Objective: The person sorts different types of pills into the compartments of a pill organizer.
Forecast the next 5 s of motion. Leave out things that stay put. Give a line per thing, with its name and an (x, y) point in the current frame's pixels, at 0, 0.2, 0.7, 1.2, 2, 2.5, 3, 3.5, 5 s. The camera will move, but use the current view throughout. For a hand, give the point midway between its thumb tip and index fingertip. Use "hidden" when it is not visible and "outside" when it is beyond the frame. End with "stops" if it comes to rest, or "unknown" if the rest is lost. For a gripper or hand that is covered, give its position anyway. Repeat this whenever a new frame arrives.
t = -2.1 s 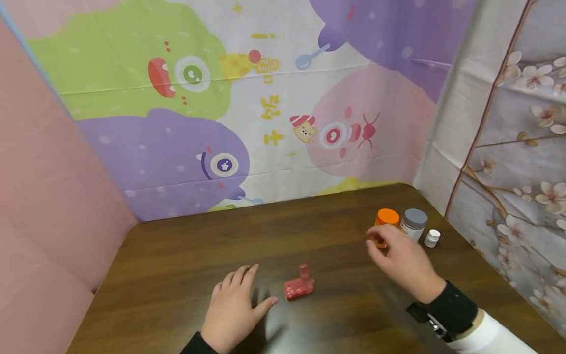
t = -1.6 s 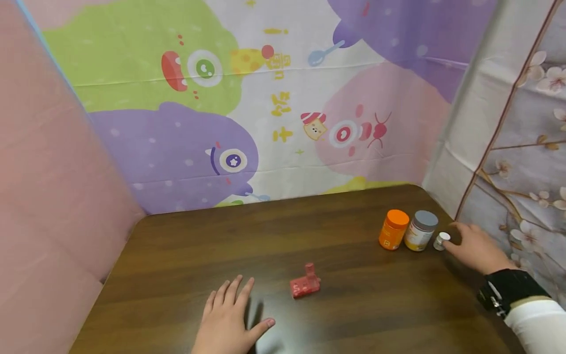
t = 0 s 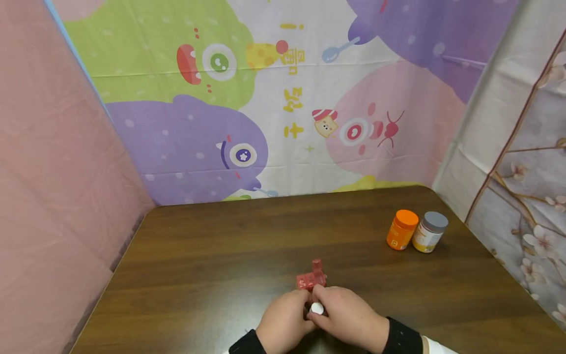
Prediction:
small white pill bottle: (316, 314) (316, 315) (316, 313) (316, 312) (315, 310) (314, 310) (314, 311) (313, 309) (312, 274)
small white bottle cap: (317, 308) (317, 310) (317, 308) (317, 307) (331, 287) (355, 282) (358, 282) stops
left hand: (312, 308) (313, 308) (314, 306) (313, 305) (310, 308) (311, 309) (310, 310) (310, 305) (308, 270)
right hand: (307, 304) (307, 305) (307, 304) (310, 302) (322, 284) (350, 281) (346, 277) (319, 298) (354, 275)

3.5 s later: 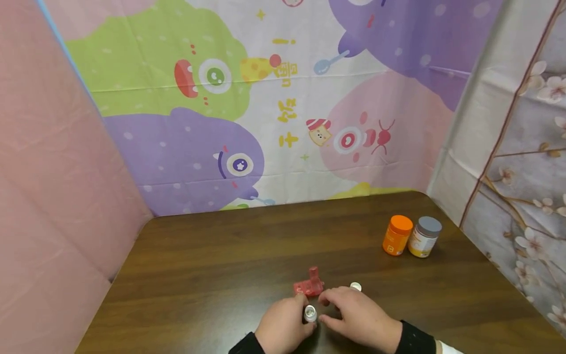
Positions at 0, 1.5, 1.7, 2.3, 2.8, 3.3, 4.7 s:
small white pill bottle: (310, 315) (308, 281) (309, 281) (311, 281) (307, 280) (308, 283) (314, 320)
small white bottle cap: (356, 287) (356, 287) (356, 287) (356, 287) (356, 287) (356, 287) (345, 307)
left hand: (307, 311) (305, 277) (305, 276) (306, 275) (303, 277) (304, 282) (311, 319)
right hand: (315, 304) (350, 281) (349, 282) (349, 283) (347, 286) (345, 284) (336, 303)

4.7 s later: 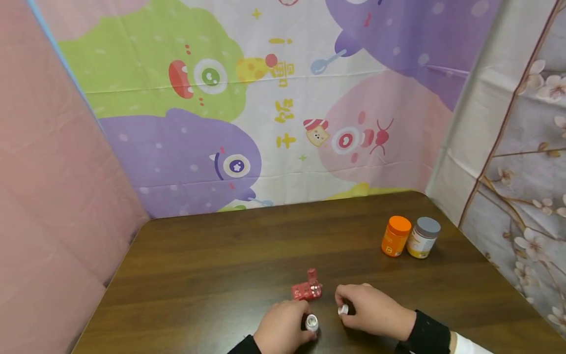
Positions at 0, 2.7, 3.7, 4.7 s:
small white pill bottle: (311, 324) (310, 325) (309, 327) (353, 301)
small white bottle cap: (343, 310) (311, 321) (309, 323) (356, 293)
left hand: (309, 322) (308, 321) (308, 321) (295, 298)
right hand: (334, 305) (305, 317) (304, 318) (345, 288)

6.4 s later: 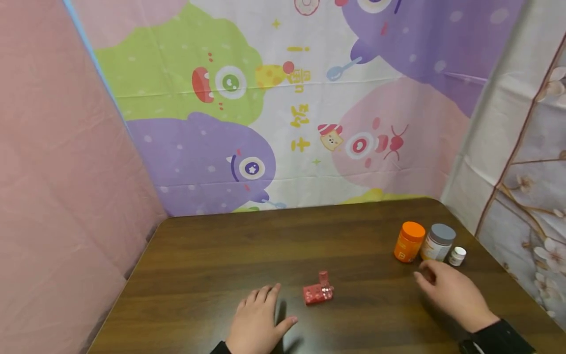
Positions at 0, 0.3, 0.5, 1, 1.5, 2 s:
left hand: (287, 294) (303, 290) (307, 289) stops
right hand: (406, 269) (342, 274) (325, 270) (319, 277) (322, 286) (323, 286)

